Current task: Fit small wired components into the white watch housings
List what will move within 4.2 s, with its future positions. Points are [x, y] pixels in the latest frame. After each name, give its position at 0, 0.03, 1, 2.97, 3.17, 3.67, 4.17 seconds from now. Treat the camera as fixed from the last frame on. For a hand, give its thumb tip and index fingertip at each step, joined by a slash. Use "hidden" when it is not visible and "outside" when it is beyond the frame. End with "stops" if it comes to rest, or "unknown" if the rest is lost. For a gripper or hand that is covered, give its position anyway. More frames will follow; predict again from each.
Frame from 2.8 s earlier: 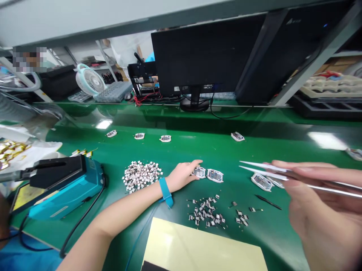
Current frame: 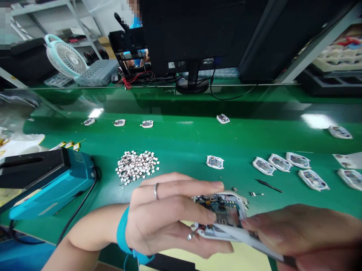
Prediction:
white watch housing: [219, 215] [218, 213] [161, 125] stops
white watch housing: [215, 162] [215, 162] [214, 159] [245, 221] [247, 222] [251, 227] [203, 142]
left hand: [227, 252]/[215, 225] [226, 248]/[214, 222] [219, 171]/[224, 150] outside/[247, 223] unknown

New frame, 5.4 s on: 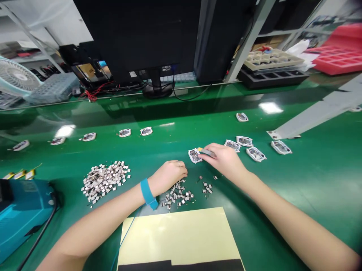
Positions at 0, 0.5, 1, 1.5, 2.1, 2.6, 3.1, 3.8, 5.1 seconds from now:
metal tweezers: [207, 153] [193, 160] [201, 152] [221, 188] stops
white watch housing: [196, 155] [191, 159] [192, 163] stops
black plastic pry tool: [225, 167] [225, 167] [224, 165] [223, 164] [199, 156] [198, 158] [200, 158] stops
left hand: [188, 174]/[188, 176] [180, 165]/[186, 163] [183, 167]/[188, 170] [186, 165]/[191, 166] [187, 164]/[189, 165] [188, 167]/[191, 166] [189, 167]/[191, 166] [189, 167]/[192, 166] [192, 164]/[187, 165]
right hand: [199, 156]/[203, 155] [194, 159]/[197, 160] [202, 158]/[207, 162] [226, 172]/[225, 165] [200, 160]/[197, 160] stops

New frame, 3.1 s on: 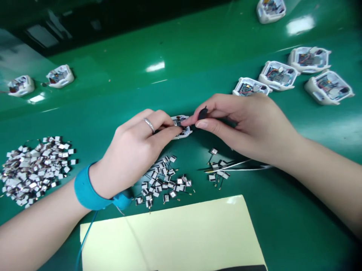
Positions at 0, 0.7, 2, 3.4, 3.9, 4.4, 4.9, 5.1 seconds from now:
metal tweezers: [239, 167] [239, 167] [239, 167] [239, 167] [239, 167] [239, 167] [246, 174] [249, 180]
white watch housing: [182, 126] [181, 127] [183, 127] [182, 127] [182, 127] [180, 127] [161, 135] [166, 134]
black plastic pry tool: [202, 115] [202, 116] [204, 117] [206, 113] [198, 122] [194, 124] [300, 160] [271, 170]
left hand: [177, 136]/[182, 133] [177, 136]/[183, 133] [183, 130]/[174, 133] [182, 131]/[176, 134] [179, 134]/[180, 134] [174, 134]/[182, 134] [134, 128]/[180, 114] [144, 134]/[192, 134]
right hand: [197, 123]/[193, 121] [197, 122]/[193, 121] [201, 121]/[194, 120] [202, 118]/[199, 112] [188, 121]/[188, 124] [187, 124]/[192, 130] [290, 168]/[280, 162] [260, 177]/[261, 171]

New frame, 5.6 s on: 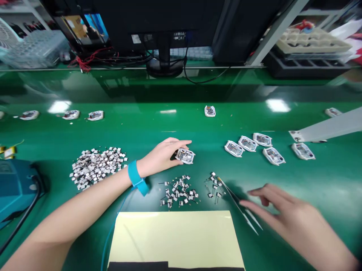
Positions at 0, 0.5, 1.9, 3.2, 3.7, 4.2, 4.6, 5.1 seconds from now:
white watch housing: [185, 156] [193, 165] [198, 170] [161, 151] [151, 145] stops
white watch housing: [210, 111] [210, 111] [210, 111] hidden [200, 125] [202, 148] [203, 151] [205, 152]
black plastic pry tool: [230, 182] [209, 168] [227, 162] hidden hidden hidden hidden [216, 154]
left hand: [182, 162]/[193, 141] [193, 176]/[197, 140] [198, 191]/[191, 144] [162, 157]/[160, 138] [192, 181]/[189, 187] [193, 160]/[197, 162] [199, 153]/[199, 153] [201, 156]/[200, 157]
right hand: [245, 198]/[250, 195] [207, 164]/[200, 163] [200, 158]/[197, 163] [193, 118]/[173, 118] [196, 134]/[194, 127] [204, 148]/[195, 146] [203, 148]/[203, 149] [204, 162]/[199, 147]

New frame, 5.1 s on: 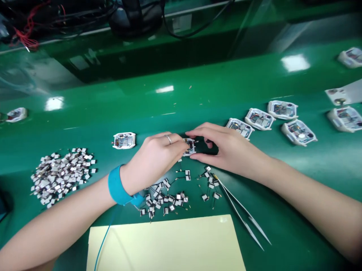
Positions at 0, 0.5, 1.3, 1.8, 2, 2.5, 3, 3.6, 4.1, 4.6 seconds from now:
black plastic pry tool: [209, 143] [208, 144] [209, 144] [209, 144] [209, 144] [208, 143] [208, 143] [219, 126] [206, 144] [202, 148]
right hand: [194, 156]/[186, 136] [194, 155]/[188, 142] [195, 155]/[189, 143] [194, 155]/[189, 144] [195, 156]/[189, 144] [195, 155]/[190, 143] [195, 155]/[190, 143] [209, 136]/[196, 126] [198, 148]/[198, 146] [195, 148]/[194, 153]

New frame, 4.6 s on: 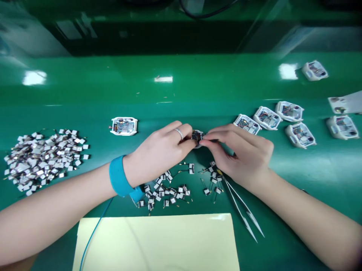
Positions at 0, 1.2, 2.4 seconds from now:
white watch housing: [196, 139] [196, 143] [212, 151]
left hand: [191, 144]/[190, 145] [194, 156]/[211, 105] [208, 170]/[222, 108]
right hand: [205, 140]/[204, 145] [209, 138]/[203, 136] [220, 142]/[213, 140]

